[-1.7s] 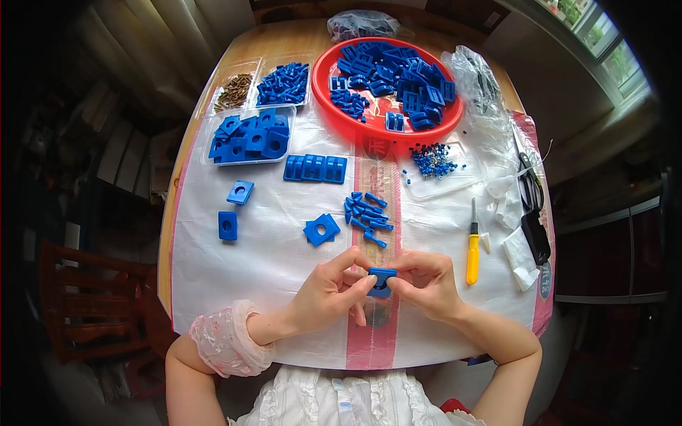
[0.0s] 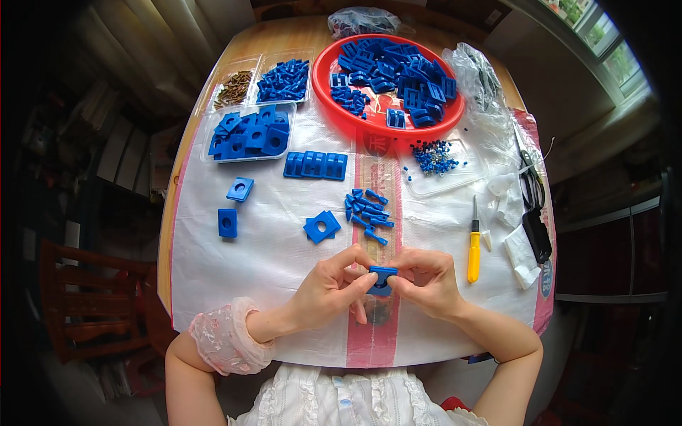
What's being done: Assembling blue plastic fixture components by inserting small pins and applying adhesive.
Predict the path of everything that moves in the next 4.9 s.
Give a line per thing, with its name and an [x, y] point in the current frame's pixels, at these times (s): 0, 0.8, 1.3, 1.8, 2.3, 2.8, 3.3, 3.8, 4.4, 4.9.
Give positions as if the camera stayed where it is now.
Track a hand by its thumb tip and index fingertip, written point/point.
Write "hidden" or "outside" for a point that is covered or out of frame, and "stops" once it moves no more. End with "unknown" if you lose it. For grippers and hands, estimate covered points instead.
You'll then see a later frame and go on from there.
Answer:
left hand: [372, 279]/[372, 274] [372, 278]/[374, 273] [372, 279]/[374, 274] [376, 287]/[374, 267] [374, 284]/[370, 265] [372, 285]/[371, 267] [374, 288]/[372, 270] stops

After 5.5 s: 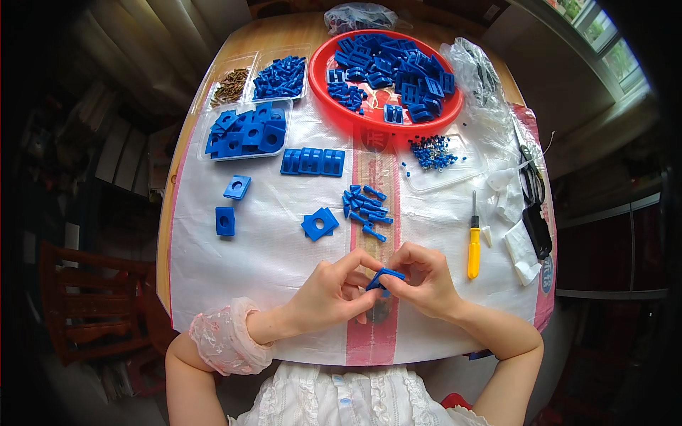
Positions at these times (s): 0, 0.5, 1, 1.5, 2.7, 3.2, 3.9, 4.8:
left hand: [375, 293]/[377, 272] [373, 296]/[382, 273] [374, 288]/[374, 267] [374, 285]/[370, 264] stops

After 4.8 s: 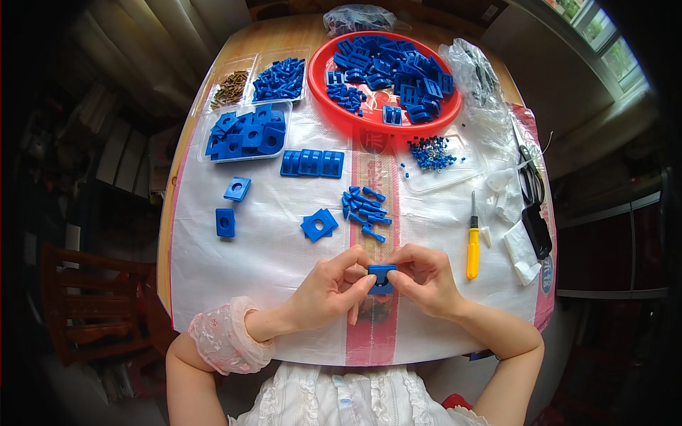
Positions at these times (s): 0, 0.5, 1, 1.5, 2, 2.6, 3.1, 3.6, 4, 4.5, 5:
left hand: [373, 281]/[373, 277] [373, 281]/[372, 277] [372, 282]/[375, 278] [371, 280]/[370, 276] [372, 280]/[373, 278] [372, 280]/[371, 278] [371, 280]/[370, 279] [372, 280]/[370, 277] [374, 288]/[371, 272] [372, 283]/[368, 268] [371, 281]/[370, 261]

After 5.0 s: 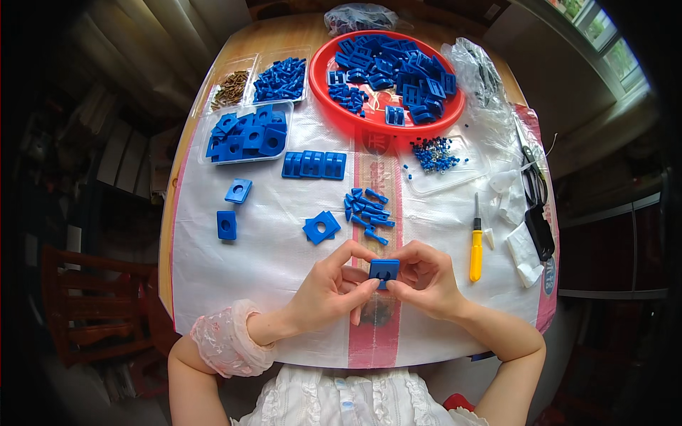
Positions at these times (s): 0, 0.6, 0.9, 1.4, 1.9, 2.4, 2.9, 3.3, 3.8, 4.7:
blue plastic fixture assembly with round hole: [384, 272] [385, 276] [385, 275] [385, 274] [386, 278] [387, 278] [386, 278] [388, 283] [387, 285] [382, 274]
left hand: [374, 285]/[373, 265] [375, 288]/[375, 270] [374, 288]/[374, 269] [375, 287]/[375, 267] [373, 290]/[377, 272] [374, 291]/[381, 272] [372, 291]/[379, 272] [372, 299]/[383, 277] [372, 301]/[384, 280] [372, 287]/[370, 268]
right hand: [391, 287]/[388, 263] [393, 284]/[389, 265] [392, 283]/[388, 266] [393, 281]/[390, 265] [396, 277]/[392, 268] [398, 276]/[392, 268] [396, 279]/[392, 270] [390, 282]/[391, 275] [387, 286]/[390, 279] [380, 296]/[385, 255]

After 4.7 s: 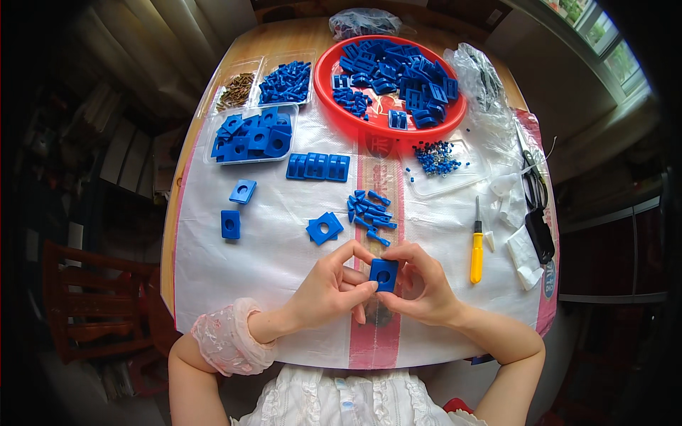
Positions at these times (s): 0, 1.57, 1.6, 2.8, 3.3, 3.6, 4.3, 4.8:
blue plastic fixture assembly with round hole: [384, 275] [372, 256] [372, 255] [216, 189] [222, 188] stops
left hand: [374, 287]/[372, 269] [361, 250]/[363, 247] [361, 249]/[362, 245] [214, 184]/[213, 183] [215, 177]/[218, 183] [213, 181]/[218, 188] [246, 200]/[243, 201] [327, 244]/[324, 212]
right hand: [382, 297]/[387, 256] [406, 273]/[408, 227] [406, 274]/[407, 228] [399, 273]/[404, 232] [397, 274]/[399, 237] [397, 273]/[399, 238] stops

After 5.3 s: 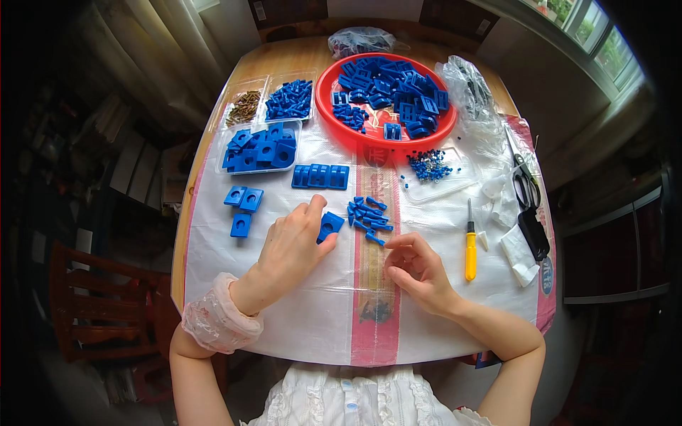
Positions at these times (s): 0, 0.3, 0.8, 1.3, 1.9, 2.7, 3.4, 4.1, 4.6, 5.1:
flat blue plate with round hole: [329, 226] [328, 224] [326, 226] [388, 255] [378, 276] [383, 255] [380, 252] stops
left hand: [329, 233]/[321, 208] [326, 229]/[317, 206] [331, 232]/[327, 201] [393, 268]/[390, 248] [384, 268]/[384, 265] [370, 242]/[395, 256] [366, 242]/[390, 251] [366, 238]/[390, 248] [367, 238]/[393, 247] [367, 238]/[394, 242]
right hand: [390, 271]/[388, 248] [390, 272]/[387, 249] [390, 272]/[388, 248] [386, 281]/[390, 240] [380, 292]/[387, 261] [386, 276]/[393, 244] [389, 271]/[387, 248] [397, 261]/[390, 239] [393, 273]/[380, 246] [406, 259]/[401, 253]

